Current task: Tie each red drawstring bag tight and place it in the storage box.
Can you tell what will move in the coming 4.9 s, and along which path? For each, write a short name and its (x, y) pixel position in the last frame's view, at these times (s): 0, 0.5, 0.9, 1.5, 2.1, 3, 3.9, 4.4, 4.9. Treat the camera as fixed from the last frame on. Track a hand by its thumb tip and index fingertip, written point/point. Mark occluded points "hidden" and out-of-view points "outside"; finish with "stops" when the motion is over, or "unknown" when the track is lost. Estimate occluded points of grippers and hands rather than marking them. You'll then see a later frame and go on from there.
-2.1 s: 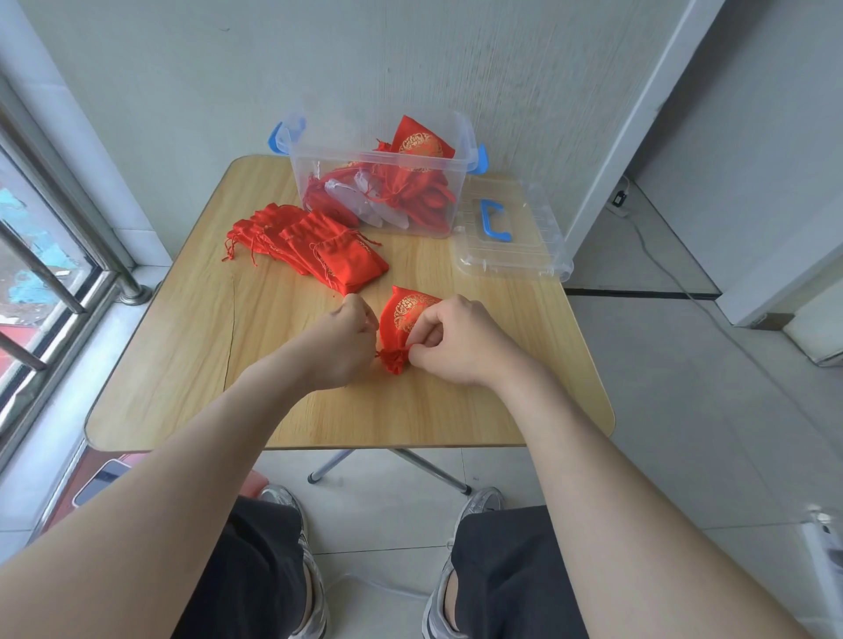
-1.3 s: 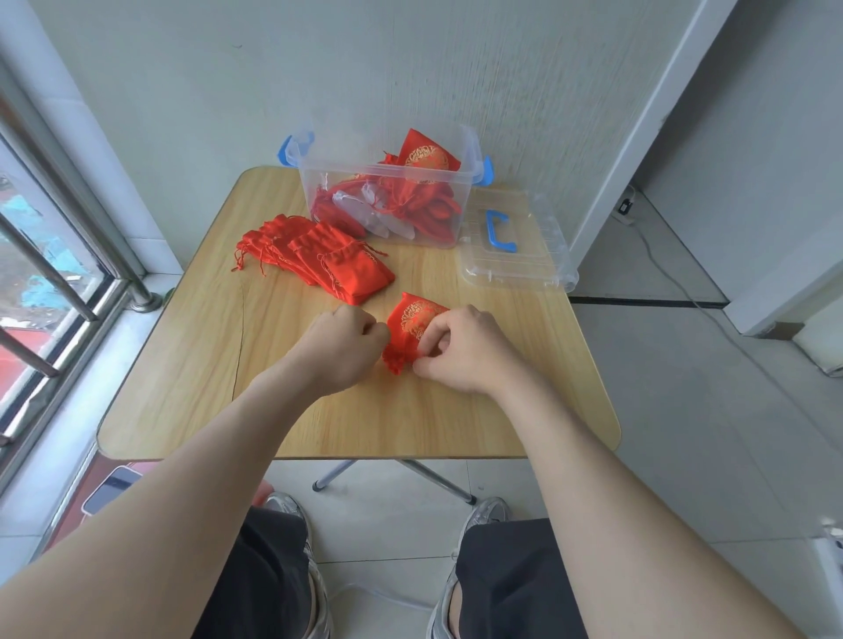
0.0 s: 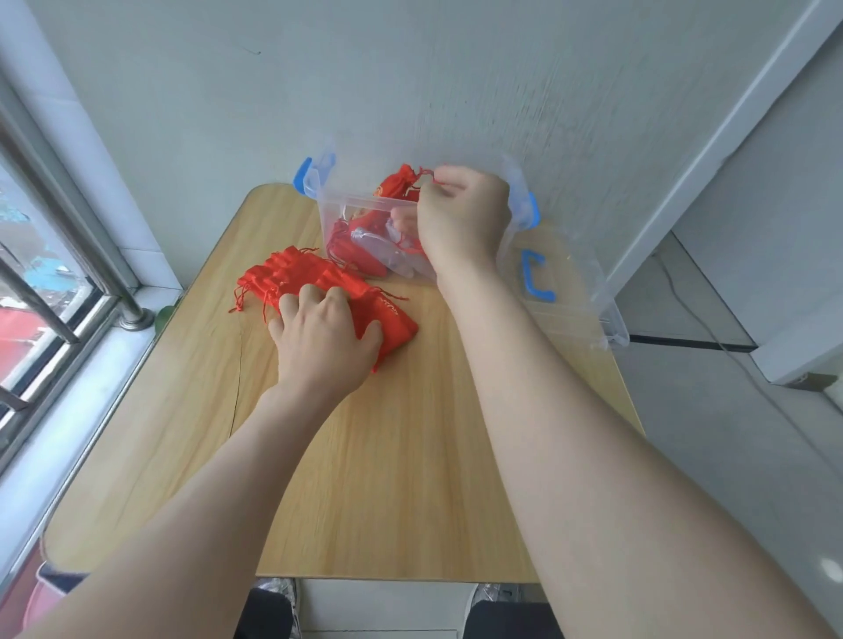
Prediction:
small plain red drawstring bag: (378, 318) (418, 343) (447, 334) (467, 308) (483, 320) (464, 327) (436, 378) (436, 370) (425, 362)
left hand: (372, 320)/(344, 313) (404, 329)/(417, 324) (423, 323)/(435, 308) (399, 283)/(418, 277) (407, 294)/(405, 334) (395, 257)/(408, 278) (448, 290)/(458, 301) (446, 289)/(452, 300) (444, 291)/(448, 288)
right hand: (438, 202)/(426, 208) (447, 340)/(430, 323) (480, 310)/(469, 294) (516, 277)/(508, 260) (536, 291)/(521, 291) (516, 278)/(506, 288) (466, 269)/(453, 266) (464, 277)/(463, 255) (434, 305)/(443, 279)

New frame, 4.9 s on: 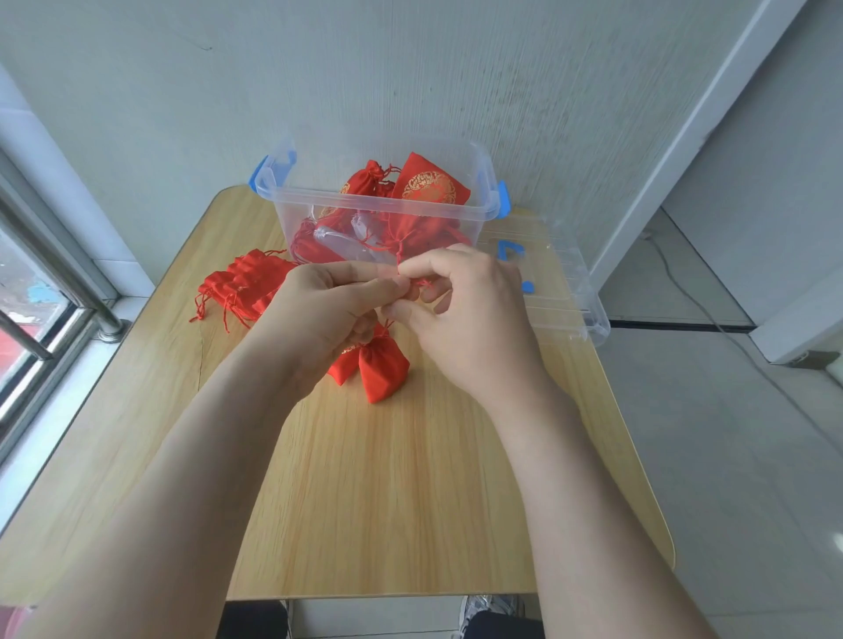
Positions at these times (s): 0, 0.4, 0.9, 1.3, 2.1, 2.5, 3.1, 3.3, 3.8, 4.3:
small plain red drawstring bag: (382, 366) (381, 368) (379, 353) (395, 348) (401, 347) (403, 371) (391, 380) (400, 371) (402, 343) (385, 329)
left hand: (401, 289)/(406, 286) (389, 295)/(414, 290) (359, 313)/(370, 290) (373, 296)/(413, 286) (351, 290)/(360, 322) (362, 351)/(388, 360) (377, 340)/(367, 384) (388, 342)/(350, 372) (385, 294)/(365, 320) (381, 282)/(376, 296)
right hand: (389, 305)/(397, 277) (406, 299)/(404, 275) (429, 301)/(420, 306) (425, 294)/(415, 298) (461, 330)/(461, 340) (437, 333)/(423, 357) (397, 370)/(417, 396) (416, 345)/(433, 366) (433, 308)/(453, 340) (396, 311)/(408, 330)

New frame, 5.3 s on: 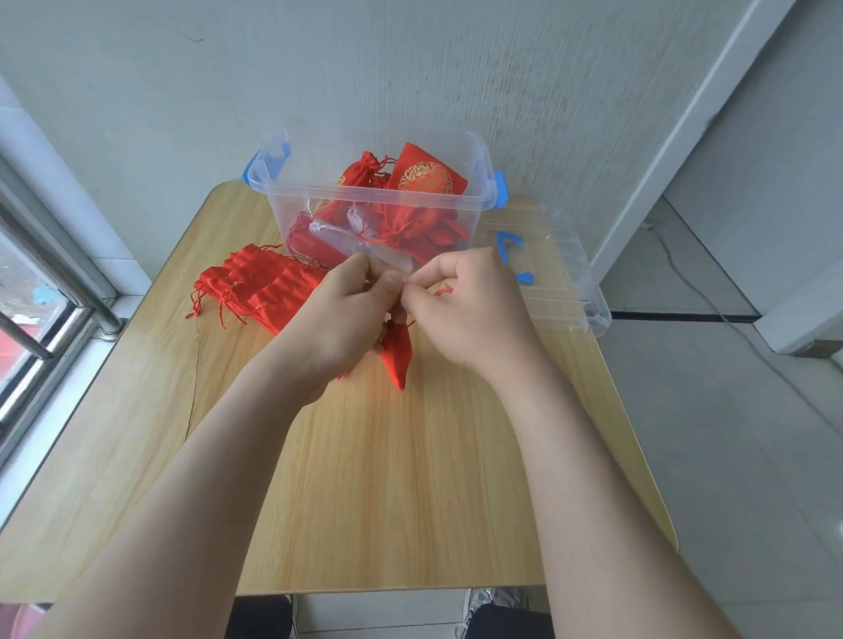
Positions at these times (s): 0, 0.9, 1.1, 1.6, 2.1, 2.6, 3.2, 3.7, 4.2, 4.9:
small plain red drawstring bag: (395, 352) (377, 378) (388, 370) (391, 365) (375, 350) (384, 357) (385, 347) (388, 348) (390, 351) (395, 352)
left hand: (393, 276)/(398, 297) (413, 324)/(416, 344) (414, 315)/(416, 336) (404, 308)/(401, 334) (385, 286)/(389, 311) (381, 288)/(390, 311) (386, 291)/(395, 298) (390, 313)/(396, 305) (390, 313)/(387, 307) (395, 311)/(392, 299)
right hand: (400, 284)/(404, 301) (432, 289)/(426, 270) (448, 280)/(436, 270) (438, 272)/(430, 269) (402, 293)/(401, 292) (407, 291)/(403, 301) (387, 305)/(386, 289) (394, 301)/(386, 292) (402, 302)/(377, 292) (427, 314)/(409, 328)

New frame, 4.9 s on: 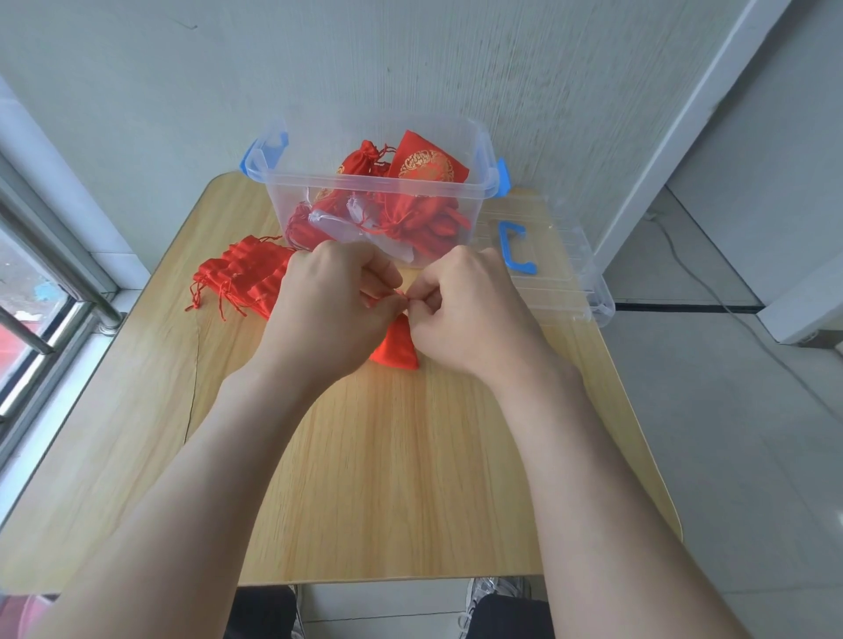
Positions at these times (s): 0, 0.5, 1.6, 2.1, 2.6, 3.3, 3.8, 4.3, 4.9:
small plain red drawstring bag: (396, 343) (386, 346) (401, 319) (416, 320) (401, 357) (407, 329) (411, 330) (398, 336) (407, 330)
left hand: (396, 301)/(393, 288) (377, 287)/(388, 294) (405, 275)/(411, 269) (402, 285)/(406, 278) (393, 298)/(366, 330) (396, 288)/(402, 302) (369, 252)/(366, 280) (328, 274)/(337, 277) (349, 275)/(364, 268)
right hand: (428, 304)/(410, 318) (406, 297)/(395, 309) (421, 288)/(420, 286) (419, 287)/(418, 286) (411, 310)/(404, 308) (426, 301)/(422, 311) (426, 303)/(423, 313) (417, 321)/(413, 300) (426, 312)/(415, 288)

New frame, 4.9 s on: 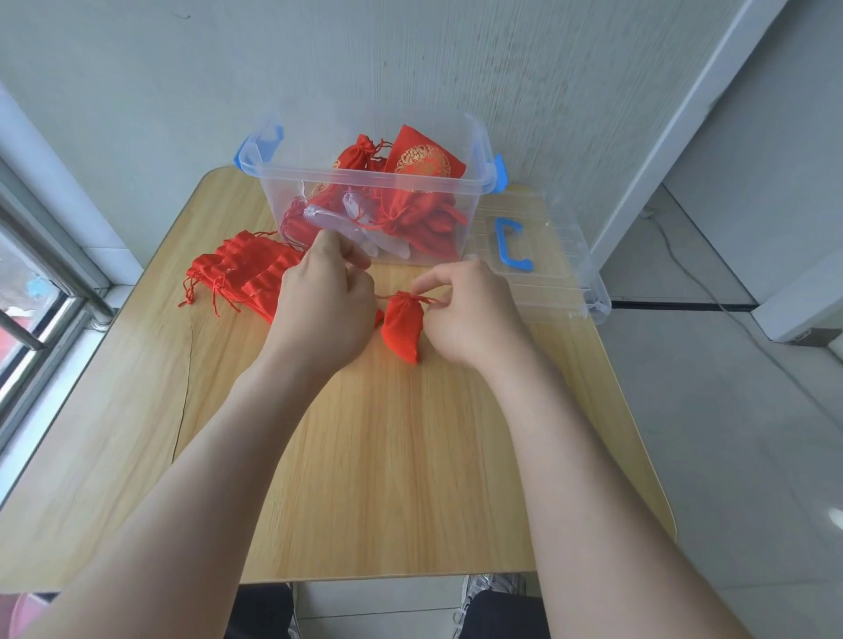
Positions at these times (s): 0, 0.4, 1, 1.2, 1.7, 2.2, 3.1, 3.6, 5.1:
small plain red drawstring bag: (403, 327) (405, 288) (378, 158) (355, 119) (364, 155) stops
red drawstring bag with gold emblem: (351, 332) (351, 332) (297, 306) (287, 300) (287, 293) (336, 288) (380, 279) (387, 281) (401, 338)
left hand: (345, 271)/(360, 264) (374, 265)/(365, 250) (295, 322)/(264, 265) (287, 314)/(270, 274) (320, 279)/(318, 241) (353, 270)/(381, 264) (323, 251)/(332, 259) (291, 242)/(313, 235) (399, 284)/(401, 281)
right hand: (423, 309)/(411, 284) (421, 281)/(408, 265) (385, 161)/(378, 129) (366, 131)/(358, 101) (401, 219)/(378, 194) (419, 279)/(413, 258) (465, 252)/(477, 243) (507, 272)/(488, 257) (413, 262)/(401, 276)

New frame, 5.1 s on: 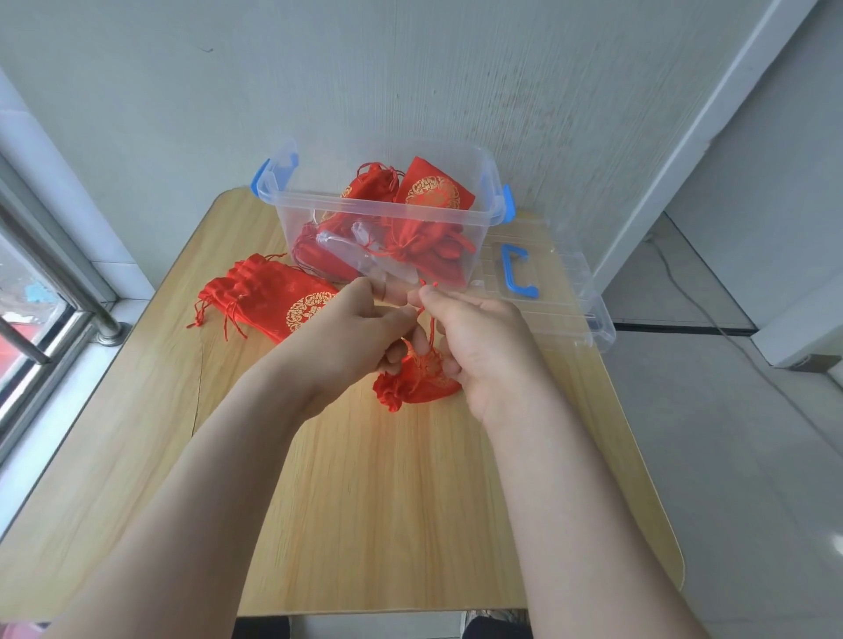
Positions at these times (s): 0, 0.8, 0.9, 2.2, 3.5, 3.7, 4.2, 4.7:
red drawstring bag with gold emblem: (419, 377) (424, 384) (422, 382) (412, 343) (420, 357) (424, 359) (430, 361) (425, 353)
left hand: (410, 313)/(411, 309) (424, 343)/(416, 367) (418, 338)/(412, 363) (387, 340)/(393, 336) (381, 328)/(369, 369) (415, 361)/(378, 395) (414, 373)/(397, 400) (404, 315)/(384, 349)
right hand: (424, 292)/(412, 305) (422, 295)/(425, 308) (431, 292)/(430, 324) (422, 330)/(416, 337) (449, 360)/(448, 355) (433, 371)/(453, 372) (429, 374)/(455, 368) (422, 354)/(422, 326)

